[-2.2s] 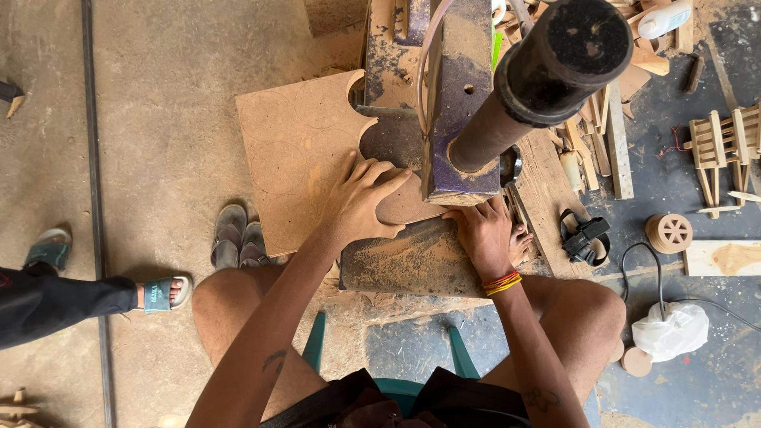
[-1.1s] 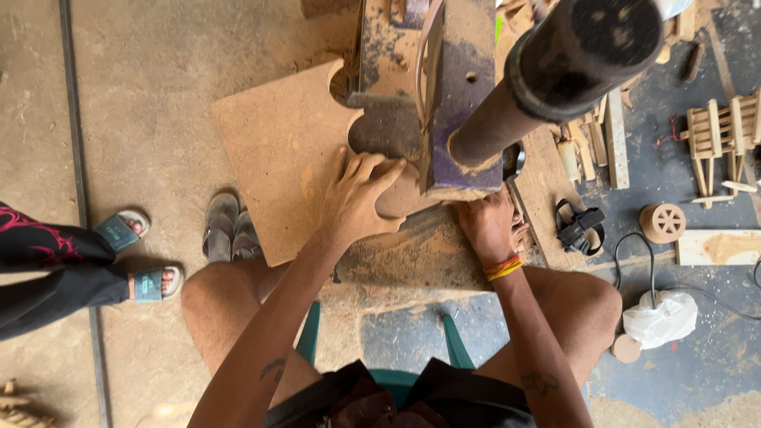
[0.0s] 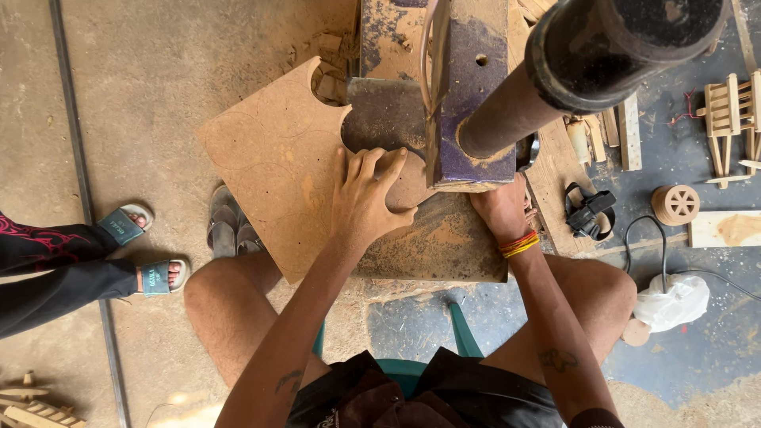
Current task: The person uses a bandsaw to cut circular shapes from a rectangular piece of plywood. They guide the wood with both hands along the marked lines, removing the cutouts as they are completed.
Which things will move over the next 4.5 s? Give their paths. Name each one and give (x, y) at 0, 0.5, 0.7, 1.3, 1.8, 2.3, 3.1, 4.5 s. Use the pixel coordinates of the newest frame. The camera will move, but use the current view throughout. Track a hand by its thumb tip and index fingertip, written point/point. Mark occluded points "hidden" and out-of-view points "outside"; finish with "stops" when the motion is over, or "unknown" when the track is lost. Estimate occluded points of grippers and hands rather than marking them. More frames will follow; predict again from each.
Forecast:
brown plywood sheet with curved cutouts: (297, 170) (298, 175) (299, 182) (290, 202) (288, 208) (281, 187) stops
left hand: (409, 214)/(404, 153) (414, 211)/(403, 151) (415, 209)/(401, 150) (390, 218)/(397, 164) (258, 213)/(238, 203) (251, 192)/(236, 182) (249, 201)/(232, 196) (252, 201)/(235, 196)
right hand: (465, 177)/(471, 166) (462, 172)/(468, 151) (458, 173)/(467, 150) (393, 259)/(402, 229) (320, 230)/(335, 204) (296, 206)/(336, 153) (294, 211)/(324, 154) (294, 208)/(321, 150)

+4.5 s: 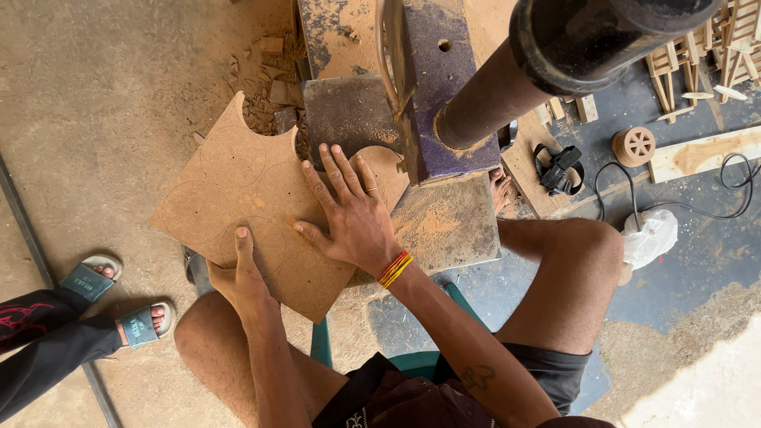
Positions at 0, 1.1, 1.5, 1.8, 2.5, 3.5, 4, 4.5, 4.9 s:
brown plywood sheet with curved cutouts: (266, 210) (268, 213) (267, 214) (267, 215) (281, 230) (282, 229) (281, 228) (288, 235) (289, 238)
left hand: (244, 228)/(223, 226) (250, 239)/(233, 235) (250, 240)/(233, 237) (251, 242)/(235, 239) (264, 258)/(241, 257) (267, 260)/(247, 263) (268, 259)/(248, 263) (274, 270)/(251, 272) (279, 273)/(257, 279)
right hand: (291, 227)/(306, 162) (297, 234)/(306, 166) (297, 234)/(305, 167) (299, 235)/(305, 168) (308, 245)/(304, 177) (310, 244)/(305, 177) (310, 244)/(306, 175) (317, 252)/(306, 182) (319, 252)/(306, 184)

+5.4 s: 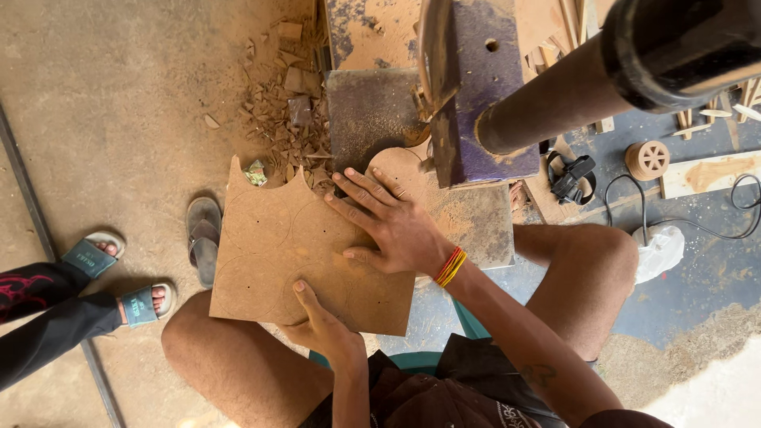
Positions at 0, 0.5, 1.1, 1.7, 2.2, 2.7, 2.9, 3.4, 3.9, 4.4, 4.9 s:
brown plywood sheet with curved cutouts: (314, 247) (317, 247) (321, 248) (327, 251) (333, 268) (336, 273) (339, 274) (341, 276) (339, 276) (344, 276) (354, 284)
left hand: (302, 283)/(273, 288) (305, 285)/(279, 291) (310, 287)/(285, 292) (316, 293)/(291, 302) (272, 282)/(262, 265) (279, 288)/(261, 274) (283, 292)/(265, 278) (287, 295)/(267, 283) (288, 297)/(265, 286) (294, 301)/(273, 292) (303, 313)/(284, 304)
right hand: (339, 261)/(328, 195) (344, 257)/(330, 195) (348, 259)/(331, 196) (352, 260)/(334, 198) (347, 254)/(333, 210) (331, 279)/(341, 214) (332, 282)/(340, 215) (334, 282)/(341, 215) (333, 286)/(336, 216) (338, 289)/(338, 219) (346, 298)/(343, 230)

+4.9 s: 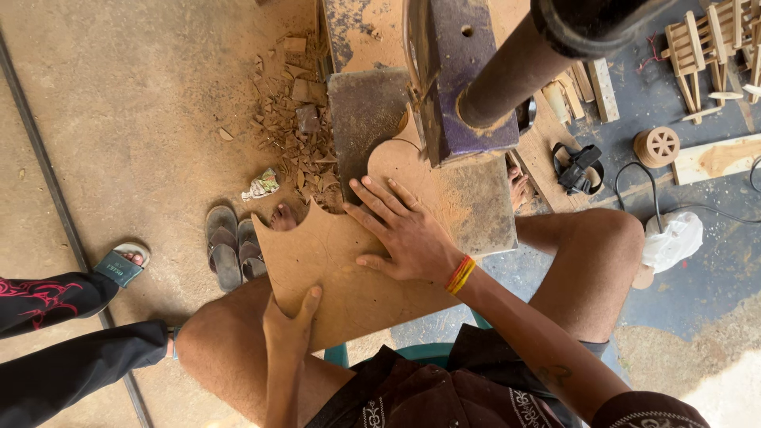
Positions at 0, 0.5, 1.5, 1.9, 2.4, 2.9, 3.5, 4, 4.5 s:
brown plywood sheet with curved cutouts: (361, 257) (367, 256) (364, 247) (365, 249) (376, 258) (381, 276) (391, 245) (396, 239) (399, 231)
left hand: (316, 287)/(299, 282) (330, 291)/(306, 288) (332, 286)/(310, 285) (335, 288)/(312, 289) (344, 298)/(322, 297) (342, 255)/(321, 219) (407, 140)/(416, 122) (411, 136)/(415, 122) (409, 129)/(414, 113)

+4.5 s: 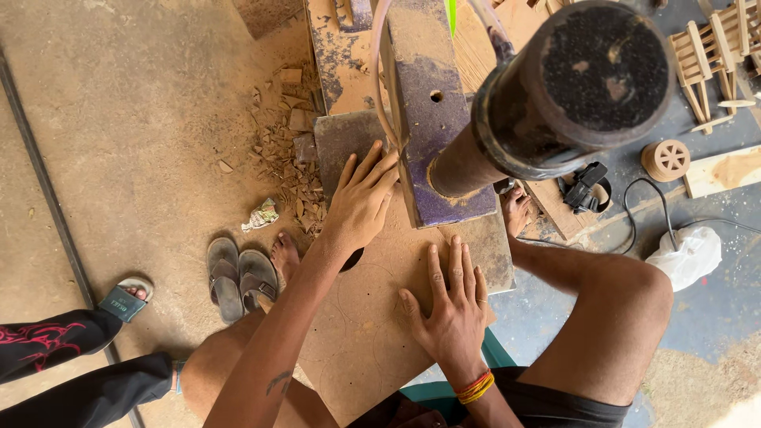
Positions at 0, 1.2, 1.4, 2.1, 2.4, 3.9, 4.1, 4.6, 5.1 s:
brown plywood sheet with curved cutouts: (380, 300) (390, 301) (394, 301) (401, 302) (401, 300) (412, 296) (415, 295) (418, 294) (420, 291)
left hand: (389, 187)/(394, 169) (396, 186)/(402, 164) (395, 184)/(400, 160) (394, 191)/(402, 162) (395, 187)/(402, 160) stops
right hand: (401, 291)/(434, 246) (412, 290)/(442, 243) (417, 287)/(445, 240) (427, 286)/(449, 238) (426, 285)/(450, 237) (436, 277)/(453, 229) (438, 276)/(456, 228) (440, 274)/(456, 227) (443, 268)/(457, 222)

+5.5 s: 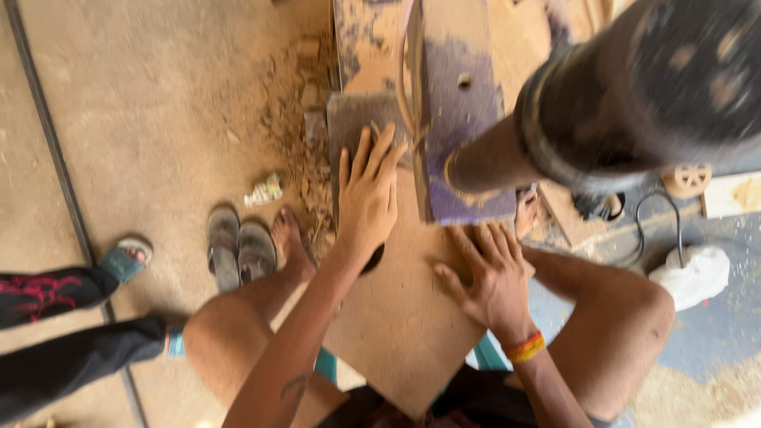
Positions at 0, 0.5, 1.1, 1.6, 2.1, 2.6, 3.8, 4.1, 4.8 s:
brown plywood sheet with curved cutouts: (410, 289) (415, 274) (421, 276) (428, 275) (432, 274) (432, 272) (446, 267) (447, 265) (445, 278)
right hand: (435, 265)/(454, 221) (441, 255)/(459, 218) (448, 256)/(463, 223) (455, 252)/(467, 224) (459, 252)/(476, 249) (459, 250)/(473, 248) (467, 236)/(473, 214) (473, 234)/(475, 207) (468, 237)/(483, 208)

